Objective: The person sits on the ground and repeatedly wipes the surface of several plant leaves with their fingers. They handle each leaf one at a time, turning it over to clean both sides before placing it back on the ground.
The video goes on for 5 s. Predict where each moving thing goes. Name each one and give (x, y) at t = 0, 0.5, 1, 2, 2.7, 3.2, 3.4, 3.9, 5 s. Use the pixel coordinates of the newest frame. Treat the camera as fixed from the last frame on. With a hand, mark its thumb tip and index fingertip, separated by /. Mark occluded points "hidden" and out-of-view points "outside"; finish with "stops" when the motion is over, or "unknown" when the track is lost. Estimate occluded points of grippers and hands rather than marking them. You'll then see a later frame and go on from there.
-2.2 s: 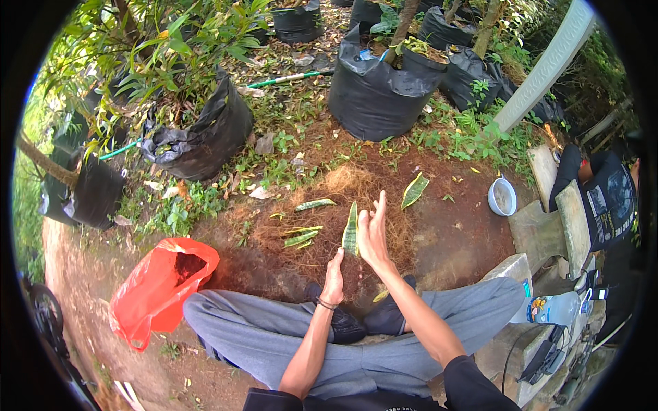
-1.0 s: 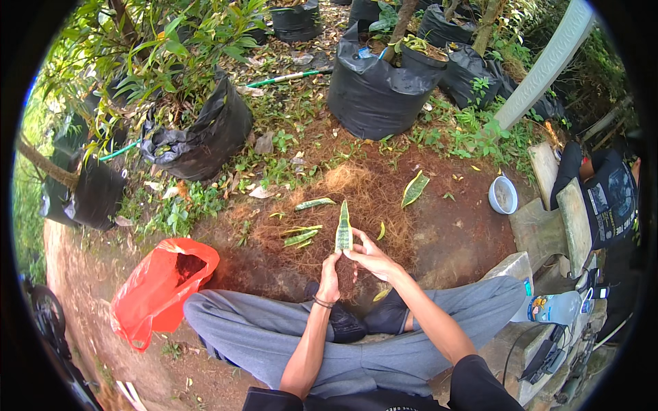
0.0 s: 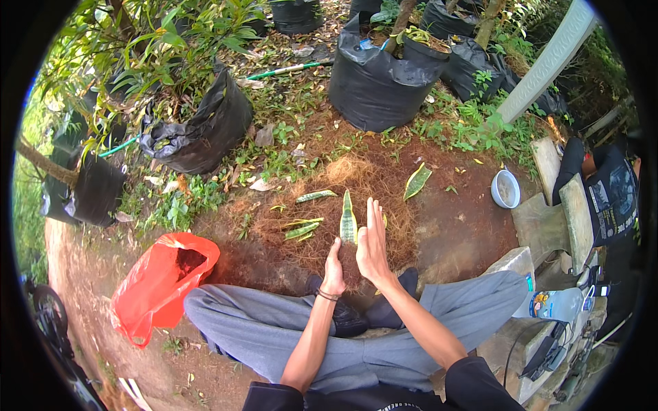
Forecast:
snake plant leaf with coconut fiber wrapped base: (349, 226) (344, 226) (341, 226) (329, 226) (338, 223) (320, 221) (323, 221) (328, 221) (329, 223)
left hand: (335, 238)/(355, 236) (333, 243)/(348, 239) (330, 241)/(347, 238) (318, 238)/(340, 241) (324, 235)/(348, 242) (318, 234)/(334, 233) (322, 233)/(333, 232) (328, 236)/(345, 233) (329, 236)/(346, 237)
right hand: (361, 228)/(372, 202) (340, 248)/(347, 222) (343, 243)/(356, 217) (362, 243)/(365, 234) (367, 240)/(360, 233) (354, 241)/(357, 221) (352, 241)/(351, 219) (357, 230)/(358, 208) (376, 228)/(364, 208)

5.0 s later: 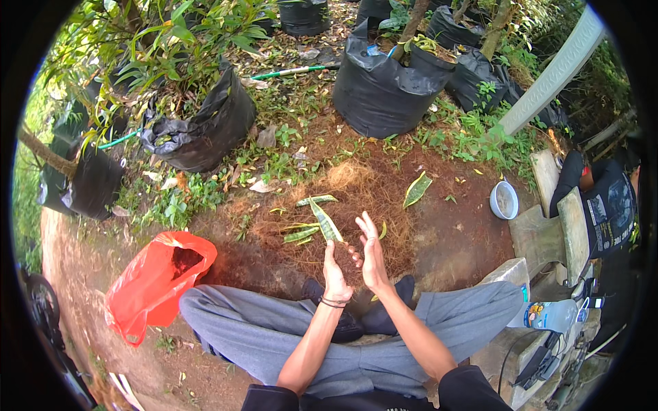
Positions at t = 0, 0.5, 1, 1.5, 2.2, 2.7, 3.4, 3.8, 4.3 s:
snake plant leaf with coconut fiber wrapped base: (329, 228) (339, 225) (339, 232) (340, 227) (340, 230) (347, 230) (382, 222) (392, 223) (378, 226)
left hand: (329, 241)/(346, 243) (330, 241)/(350, 235) (330, 248)/(349, 243) (326, 242)/(352, 239) (343, 248)/(352, 243) (340, 242)/(352, 242) (339, 251)/(342, 252) (341, 253)/(346, 261) (349, 254)/(350, 252)
right hand: (377, 235)/(365, 215) (366, 235)/(371, 206) (359, 237)/(376, 207) (359, 247)/(366, 222) (358, 246)/(363, 227) (372, 234)/(366, 235) (387, 234)/(369, 235) (391, 233)/(378, 232) (380, 238)/(366, 240)

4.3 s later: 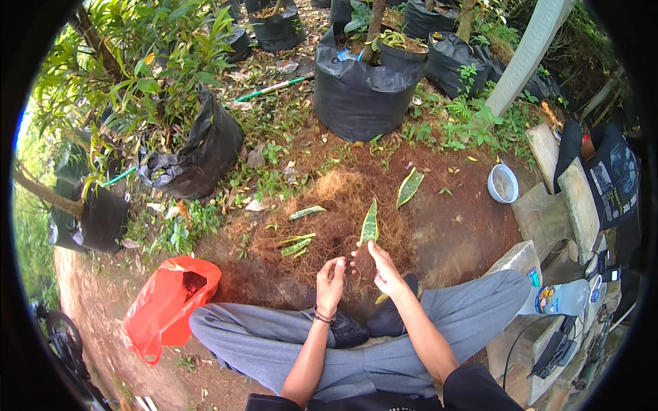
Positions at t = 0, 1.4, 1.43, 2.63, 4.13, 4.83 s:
snake plant leaf with coconut fiber wrapped base: (369, 230) (336, 247) (335, 247) (293, 264) (301, 267) (301, 267)
left hand: (343, 261)/(345, 258) (349, 275)/(346, 270) (347, 274)/(345, 268) (289, 285)/(285, 269) (271, 282)/(264, 272) (209, 270)/(214, 260)
right hand: (372, 241)/(359, 245) (360, 256)/(351, 262) (360, 257)/(353, 261) (342, 267)/(342, 266) (393, 204)/(391, 211) (406, 189)/(404, 192)

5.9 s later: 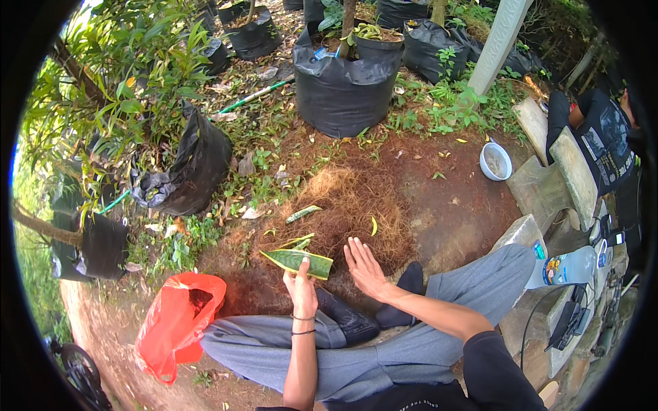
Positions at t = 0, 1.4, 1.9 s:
right hand: (360, 267)/(350, 245) (346, 267)/(342, 251) (350, 254)/(344, 236)

